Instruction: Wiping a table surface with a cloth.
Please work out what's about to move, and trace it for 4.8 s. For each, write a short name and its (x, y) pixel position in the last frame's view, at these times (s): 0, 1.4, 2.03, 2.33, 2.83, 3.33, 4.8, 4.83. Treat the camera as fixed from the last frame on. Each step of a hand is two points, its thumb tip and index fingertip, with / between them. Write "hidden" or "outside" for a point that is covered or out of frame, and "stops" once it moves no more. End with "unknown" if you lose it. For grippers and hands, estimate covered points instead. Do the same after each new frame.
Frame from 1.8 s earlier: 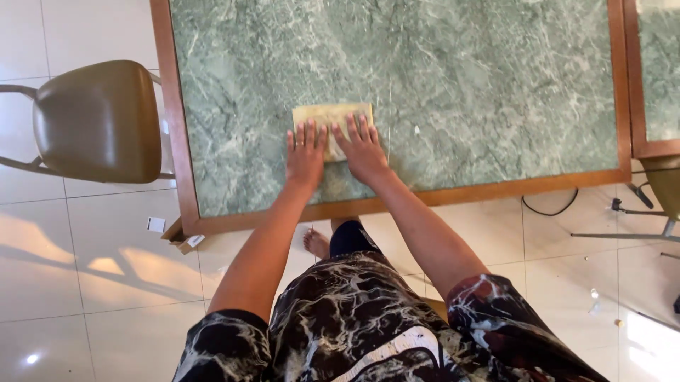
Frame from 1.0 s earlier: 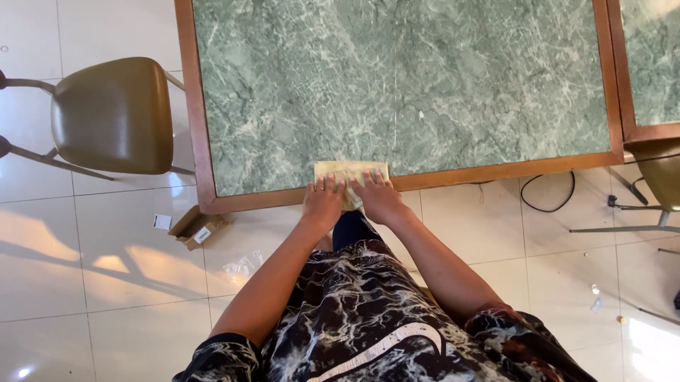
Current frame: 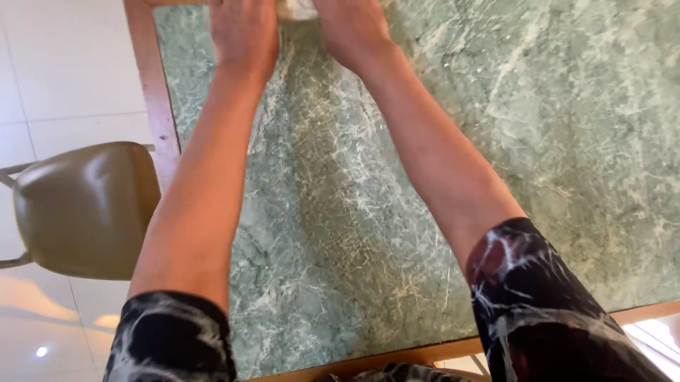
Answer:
folded yellow cleaning cloth: (297, 5) (339, 313) (341, 356) (331, 372) (237, 71) (246, 63) (313, 362) (313, 368)
left hand: (260, 13)/(269, 2) (321, 328)/(324, 308) (320, 378)/(326, 352) outside/(314, 373) (203, 109)/(224, 89) unknown
right hand: (335, 20)/outside (361, 340)/(337, 319) outside/(339, 353) (363, 380)/(338, 365) (299, 110)/(244, 94) (282, 80)/(244, 45) outside/(308, 367) outside/(308, 370)

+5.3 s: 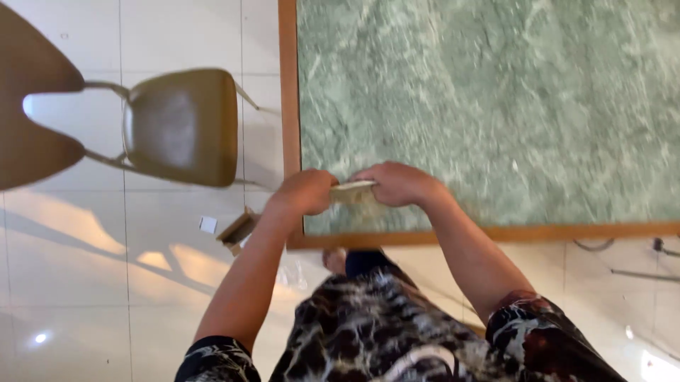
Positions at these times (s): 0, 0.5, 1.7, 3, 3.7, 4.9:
folded yellow cleaning cloth: (352, 191) hidden (324, 166) (368, 263) (495, 165) (495, 165)

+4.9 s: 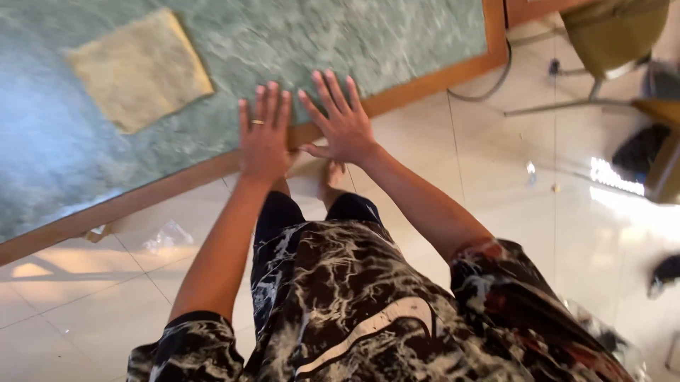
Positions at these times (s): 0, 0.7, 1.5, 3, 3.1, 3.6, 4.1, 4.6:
left hand: (302, 146)/(285, 93) (171, 179)/(147, 148) (167, 179)/(153, 147) (180, 185)/(150, 148) (188, 192)/(147, 149) (129, 164)/(124, 133) outside outside
right hand: (302, 143)/(303, 87) (265, 166)/(258, 107) (262, 164)/(263, 110) (259, 164)/(259, 111) (258, 161)/(258, 108) (283, 114)/(291, 81) outside outside

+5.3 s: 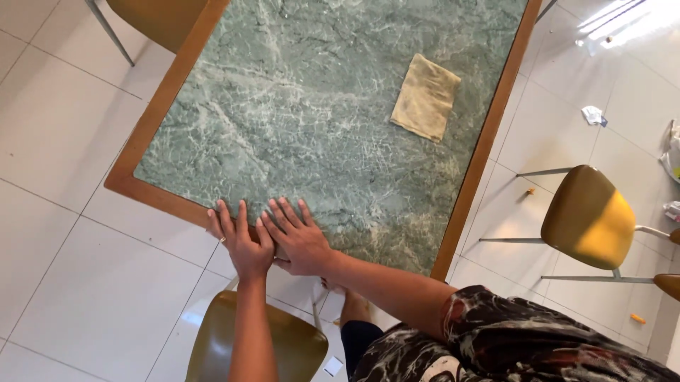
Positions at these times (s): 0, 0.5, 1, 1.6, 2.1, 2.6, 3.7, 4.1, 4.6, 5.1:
folded yellow cleaning cloth: (426, 98) (426, 98) (426, 98) (426, 98) (430, 96) (415, 101) outside outside (336, 363) (298, 315)
left hand: (259, 219)/(243, 202) (252, 215)/(241, 199) (246, 213)/(240, 193) (296, 220)/(267, 206) (385, 191)/(357, 174) (420, 166)/(395, 155) outside outside (320, 380)/(311, 365) (279, 331)/(274, 315)
right hand: (274, 261)/(264, 215) (276, 259)/(259, 214) (272, 258)/(257, 212) (326, 232)/(321, 192) (421, 121)/(428, 86) (425, 96)/(422, 88) (416, 366)/(396, 360) outside (342, 334)/(329, 329) (315, 288)/(302, 285)

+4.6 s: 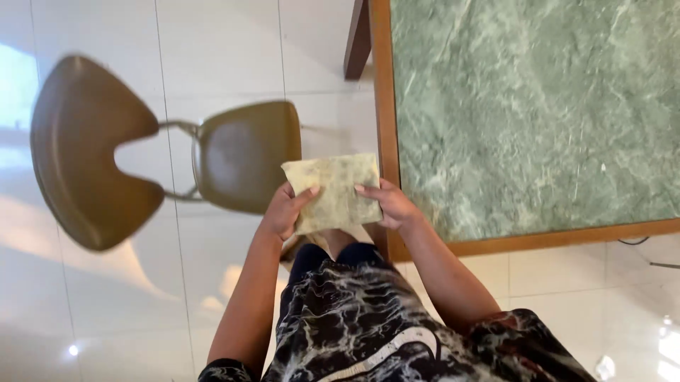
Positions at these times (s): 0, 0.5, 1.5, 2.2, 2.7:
folded yellow cleaning cloth: (334, 192) (359, 140) outside outside outside
left hand: (315, 185)/(317, 176) (342, 127)/(343, 123) outside outside outside
right hand: (359, 184)/(350, 176) (388, 140)/(378, 132) outside outside outside

